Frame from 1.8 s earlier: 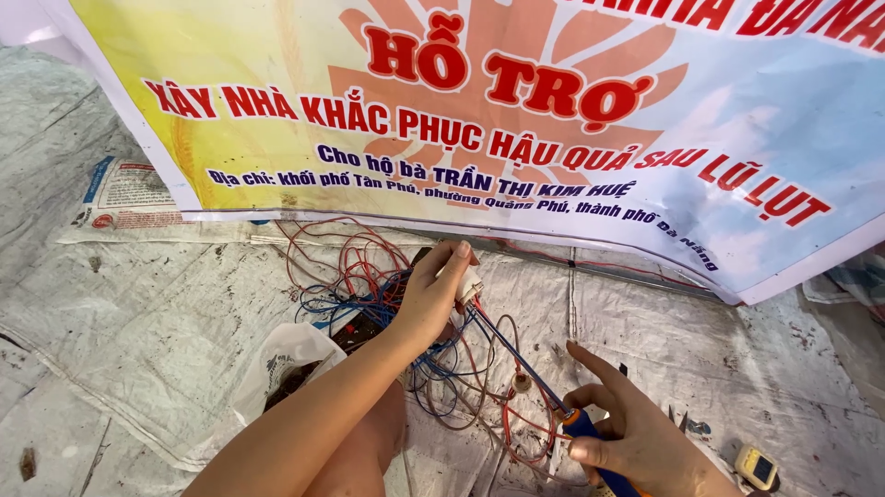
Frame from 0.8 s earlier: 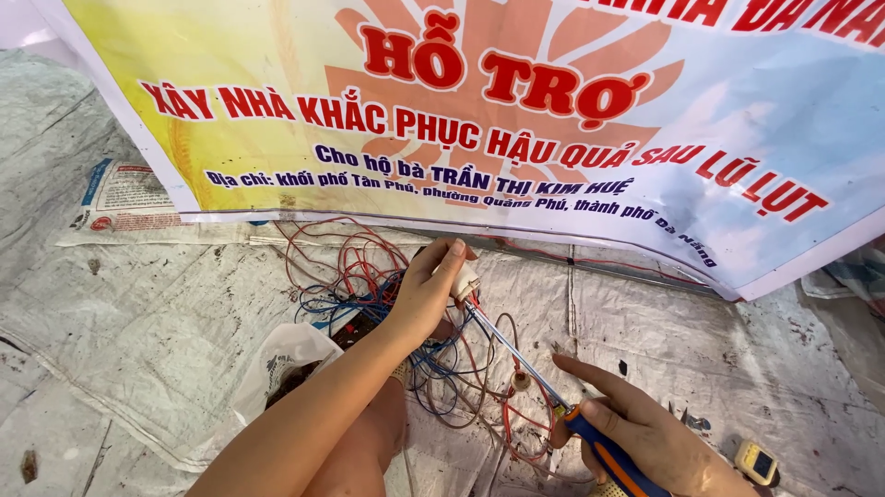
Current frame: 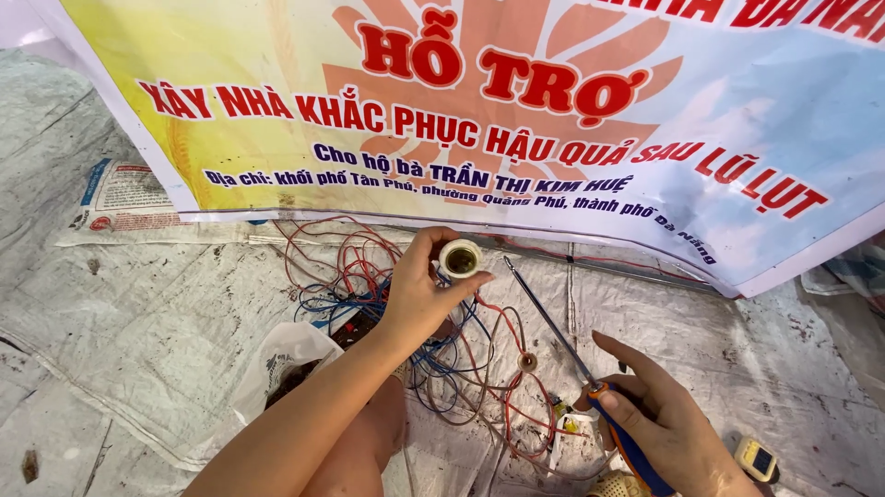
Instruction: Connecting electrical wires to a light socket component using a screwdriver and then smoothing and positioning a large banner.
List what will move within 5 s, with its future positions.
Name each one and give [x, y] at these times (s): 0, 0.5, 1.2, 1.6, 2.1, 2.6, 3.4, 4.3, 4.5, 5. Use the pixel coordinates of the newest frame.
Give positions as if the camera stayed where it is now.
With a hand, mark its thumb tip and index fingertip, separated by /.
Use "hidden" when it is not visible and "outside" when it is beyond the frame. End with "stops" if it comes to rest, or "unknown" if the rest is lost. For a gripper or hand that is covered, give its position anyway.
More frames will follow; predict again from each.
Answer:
blue and orange screwdriver: [595, 388] [606, 408] [568, 406] [563, 402] [561, 400] [566, 401] [597, 384] [580, 386] stops
white light socket: [460, 261] [481, 280] [501, 294] [502, 294] [502, 293] [502, 294] [502, 304] hidden hidden hidden
left hand: [485, 280]/[457, 240] [485, 294]/[486, 257] [496, 308]/[509, 273] [495, 308]/[511, 275] [495, 307]/[510, 276] [500, 308]/[510, 274] [493, 302]/[517, 286] [489, 302]/[514, 285] [489, 303]/[515, 286] [486, 304]/[508, 287]
right hand: [603, 398]/[596, 341] [609, 424]/[610, 357] [574, 412]/[577, 356] [565, 403]/[566, 350] [561, 402]/[566, 350] [571, 406]/[578, 354] [578, 399]/[619, 328] [564, 398]/[565, 356] [563, 407]/[575, 355] [585, 369]/[580, 385]

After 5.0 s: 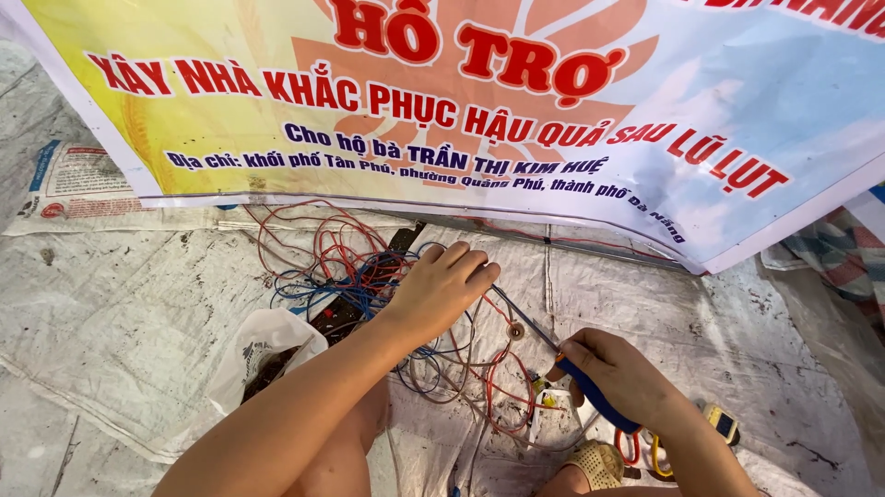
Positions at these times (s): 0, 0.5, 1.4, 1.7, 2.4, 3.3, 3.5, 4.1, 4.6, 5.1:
blue and orange screwdriver: [561, 356] [558, 361] [557, 359] [554, 361] [559, 362] [555, 366] [553, 365] [561, 372] [557, 376] [556, 382]
right hand: [566, 345]/[560, 362] [547, 380]/[557, 344] [547, 379]/[556, 321] [558, 357]/[549, 323] [556, 366]/[551, 328] [563, 359]/[551, 326] [565, 359]/[553, 327] [562, 377]/[562, 338] [557, 373]/[557, 347] [538, 409]/[558, 358]

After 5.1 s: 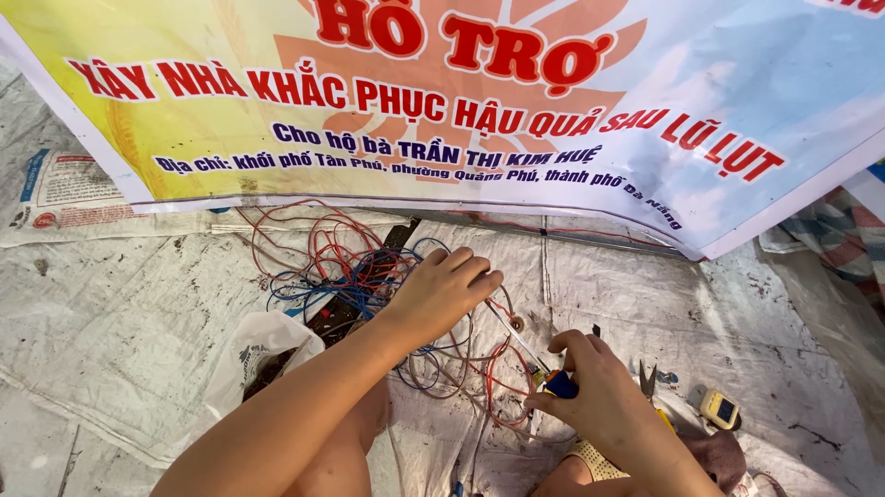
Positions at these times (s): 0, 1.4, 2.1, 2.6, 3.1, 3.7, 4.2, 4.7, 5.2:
blue and orange screwdriver: [550, 377] [556, 355] [557, 355] [554, 346] [557, 344] [555, 349] [564, 333] [555, 345] [556, 342]
left hand: [468, 291]/[494, 274] [462, 286]/[490, 264] [459, 284]/[487, 261] stops
right hand: [532, 405]/[552, 353] [539, 375]/[556, 316] [544, 377]/[552, 313] [548, 360]/[544, 299] [553, 361]/[550, 303] [546, 375]/[556, 330] [562, 342]/[554, 304] [552, 371]/[560, 305] [557, 353]/[556, 309]

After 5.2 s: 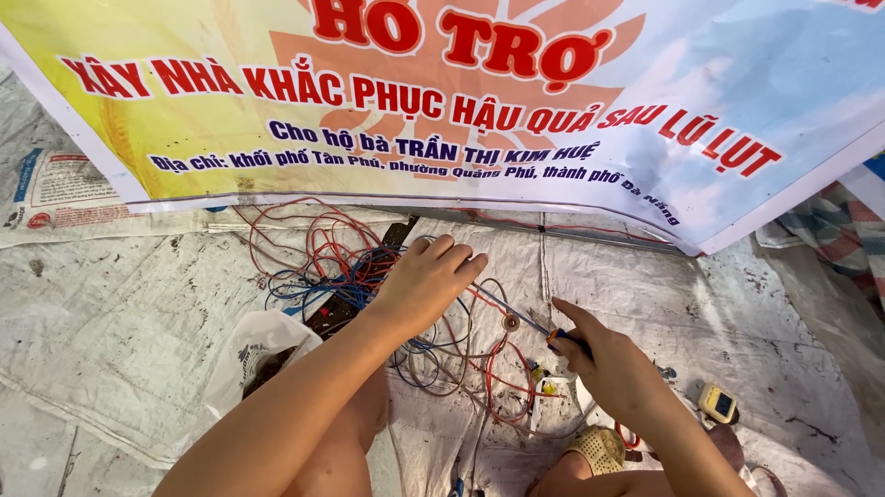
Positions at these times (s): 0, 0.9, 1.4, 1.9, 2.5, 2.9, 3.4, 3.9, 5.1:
blue and orange screwdriver: [553, 337] [554, 341] [562, 349] [628, 328] [609, 368] [596, 360] [605, 396] stops
white light socket: hidden hidden [469, 282] [477, 272] [420, 260] [363, 276] [392, 275] [457, 258] [525, 260]
red electrical wire: [491, 358] [490, 358] [507, 353] [555, 346] [506, 297] [459, 312] [485, 308] [513, 295] [517, 366]
left hand: [450, 281]/[479, 256] [452, 284]/[480, 259] [453, 289]/[482, 262] [470, 294]/[487, 253] [426, 284]/[418, 247] [368, 306]/[374, 266] [396, 304]/[398, 256] [461, 289]/[459, 244] [552, 288]/[539, 232]
right hand: [555, 348]/[554, 304] [553, 353]/[548, 305] [571, 364]/[564, 308] [651, 349]/[651, 294] [617, 370]/[633, 348] [614, 376]/[620, 343] [539, 346]/[551, 312] [536, 318]/[541, 296] [506, 303]/[529, 280]

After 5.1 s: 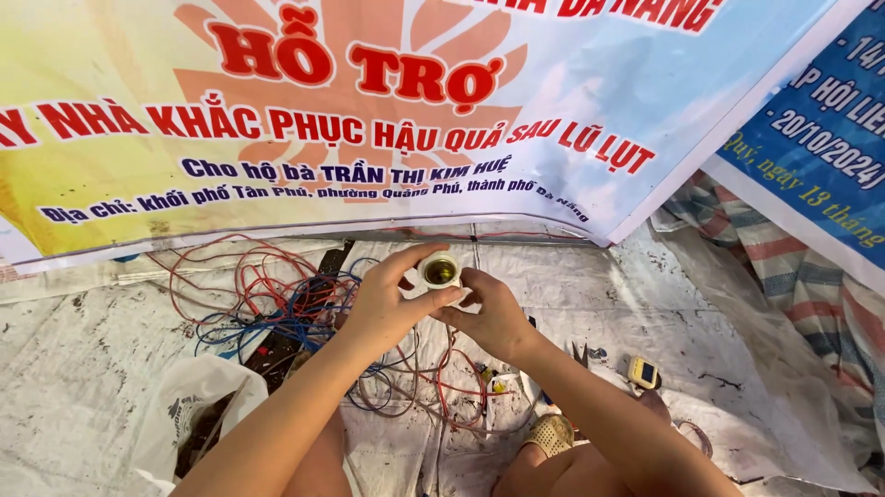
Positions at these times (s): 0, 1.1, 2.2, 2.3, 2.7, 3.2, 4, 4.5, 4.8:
white light socket: [440, 271] [456, 283] [442, 276] [443, 279] [440, 280] [443, 294] [449, 295] stops
small round socket cap: hidden [477, 299] [462, 282] [460, 292] [458, 288] [451, 301] [460, 302] stops
left hand: [462, 292]/[447, 245] [455, 301]/[462, 247] [451, 286]/[445, 253] [450, 290]/[445, 256] [449, 279]/[436, 267] [448, 268]/[429, 295] [457, 276]/[445, 279] [451, 268]/[442, 283] [456, 275]/[442, 279]
right hand: [429, 311]/[449, 288] [489, 270]/[461, 318] [471, 283]/[460, 279] [477, 276]/[459, 287] [453, 303]/[450, 276] [433, 320]/[457, 289] [472, 275]/[447, 300] [459, 306]/[452, 298] [475, 279]/[466, 333]

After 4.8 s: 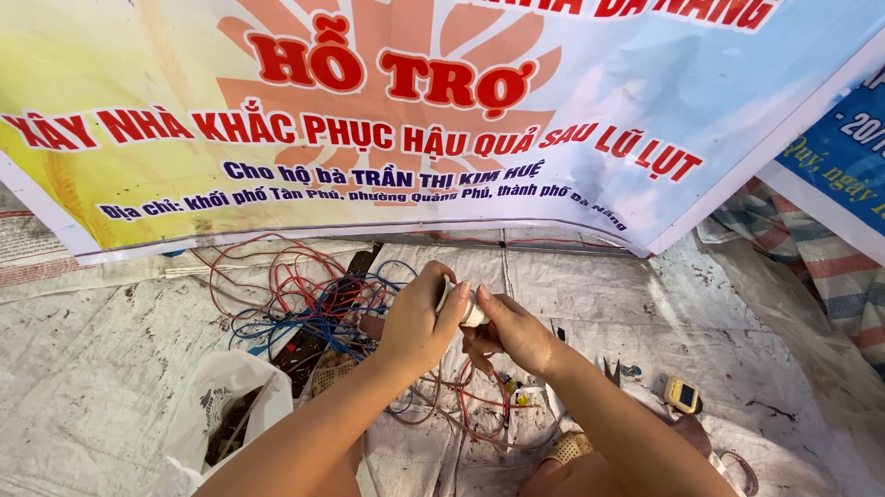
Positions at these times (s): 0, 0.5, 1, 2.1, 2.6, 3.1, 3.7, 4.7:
white light socket: [465, 305] [466, 303] [463, 305] [466, 304] [469, 303] [544, 290] [613, 325] [584, 379]
small round socket cap: [476, 312] [473, 308] [473, 306] [476, 311] [477, 309] [550, 303] hidden hidden
red electrical wire: [463, 384] [463, 385] [463, 383] [464, 385] [469, 386] [495, 367] [499, 363] [491, 361]
left hand: [467, 285]/[455, 288] [463, 270]/[444, 304] [459, 277]/[446, 302] [471, 288]/[452, 287] [475, 290]/[457, 280] [460, 307]/[448, 265] [470, 315]/[462, 284] [349, 301]/[348, 285]
right hand: [487, 290]/[478, 344] [459, 325]/[474, 298] [475, 307]/[454, 312] [491, 288]/[474, 333] [491, 286]/[473, 329] [540, 311]/[545, 302] [593, 341]/[610, 323] [580, 389]/[594, 380]

